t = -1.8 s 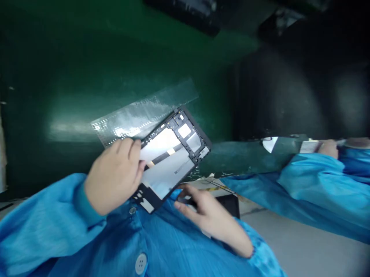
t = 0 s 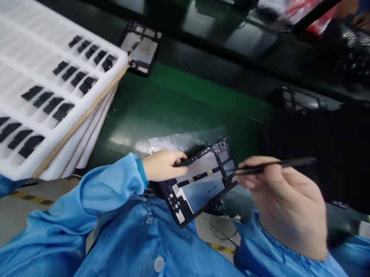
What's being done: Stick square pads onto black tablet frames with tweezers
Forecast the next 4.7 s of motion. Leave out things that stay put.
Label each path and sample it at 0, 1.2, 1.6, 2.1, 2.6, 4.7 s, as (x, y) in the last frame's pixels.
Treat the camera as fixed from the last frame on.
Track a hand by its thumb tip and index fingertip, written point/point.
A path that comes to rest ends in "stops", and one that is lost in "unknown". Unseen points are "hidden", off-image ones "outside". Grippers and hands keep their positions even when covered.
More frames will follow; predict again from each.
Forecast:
black tweezers: (272, 165) (197, 166) (194, 160) (171, 137) (204, 160) (214, 139)
black tablet frame: (199, 181) (187, 171) stops
left hand: (185, 140)/(178, 140) (161, 141)/(152, 128) (160, 136)/(154, 128) (169, 140)/(154, 129) (149, 120)/(154, 117) unknown
right hand: (257, 163)/(245, 161) (182, 169)/(182, 163) (175, 163)/(173, 156) (157, 147)/(158, 144) (189, 161)/(189, 156) (189, 147)/(189, 144)

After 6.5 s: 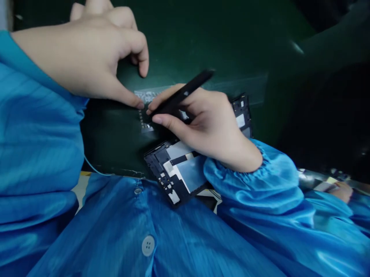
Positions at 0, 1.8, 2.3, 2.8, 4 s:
black tweezers: (182, 93) (246, 203) outside hidden hidden
black tablet frame: (194, 154) (237, 161) hidden hidden hidden
left hand: (148, 73)/(136, 64) (194, 173)/(205, 130) unknown
right hand: (153, 123)/(152, 116) (231, 198)/(230, 200) unknown

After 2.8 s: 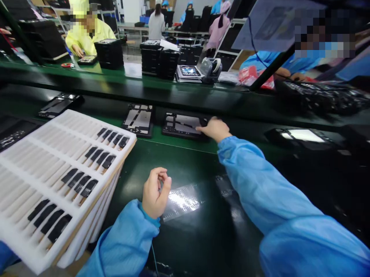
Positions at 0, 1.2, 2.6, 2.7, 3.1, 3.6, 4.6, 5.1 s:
black tweezers: hidden (277, 163) (174, 188) (175, 189) (223, 247) (208, 222) (231, 249) (218, 229)
black tablet frame: (185, 125) (194, 137) (214, 257) stops
left hand: (168, 177)/(165, 172) (182, 132)/(179, 135) (164, 198)/(163, 193) (163, 198)/(163, 191) (166, 197)/(162, 190) (175, 195)/(163, 189) (178, 194)/(163, 187) unknown
right hand: (193, 126)/(197, 126) (261, 142)/(252, 156) (164, 199)/(163, 197) (167, 202)/(169, 198) (207, 247)/(209, 240) (186, 229)/(185, 222) (210, 244)/(210, 238) (193, 232)/(191, 222)

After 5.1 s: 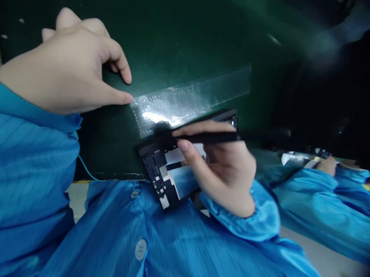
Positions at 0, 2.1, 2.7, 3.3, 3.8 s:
black tweezers: (228, 137) (161, 78) (238, 68) (273, 133) (218, 89)
right hand: (174, 144)/(176, 131) (137, 106)/(135, 100) (192, 93)/(195, 94) (233, 127)/(238, 124) (175, 118)/(176, 110)

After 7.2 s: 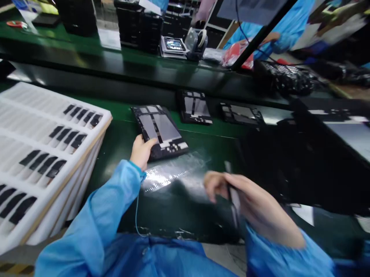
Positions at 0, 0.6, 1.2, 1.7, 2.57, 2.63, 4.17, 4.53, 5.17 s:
black tweezers: (232, 196) (159, 180) (159, 171) (157, 170) (189, 195) (189, 195) (192, 198) (187, 193) (155, 170)
black tablet frame: (159, 132) (187, 206) stops
left hand: (157, 129)/(157, 130) (146, 173)/(146, 171) (146, 177)/(146, 169) (151, 177)/(145, 169) (153, 179)/(148, 164) (153, 179)/(148, 163) unknown
right hand: (219, 171)/(206, 194) (158, 168)/(155, 176) (153, 173)/(152, 172) (148, 184)/(148, 178) (177, 200)/(175, 192) (177, 200)/(175, 191) (178, 203)/(174, 195) (175, 200)/(171, 194) (146, 185)/(147, 180)

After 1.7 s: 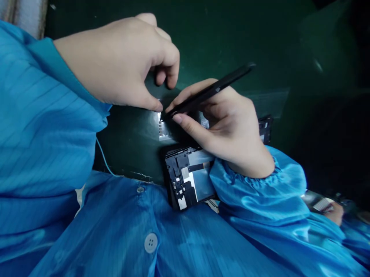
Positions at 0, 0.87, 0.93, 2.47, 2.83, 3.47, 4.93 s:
black tweezers: (209, 92) (253, 165) (254, 166) (263, 175) (257, 162) (204, 93) (270, 174)
left hand: (181, 107)/(162, 89) (190, 114)/(169, 79) (188, 113)/(169, 78) unknown
right hand: (170, 121)/(174, 108) (210, 160)/(221, 150) (210, 159)/(221, 149) (212, 165)/(224, 159) (209, 161)/(215, 154) (168, 122)/(168, 112) (217, 157)/(232, 150)

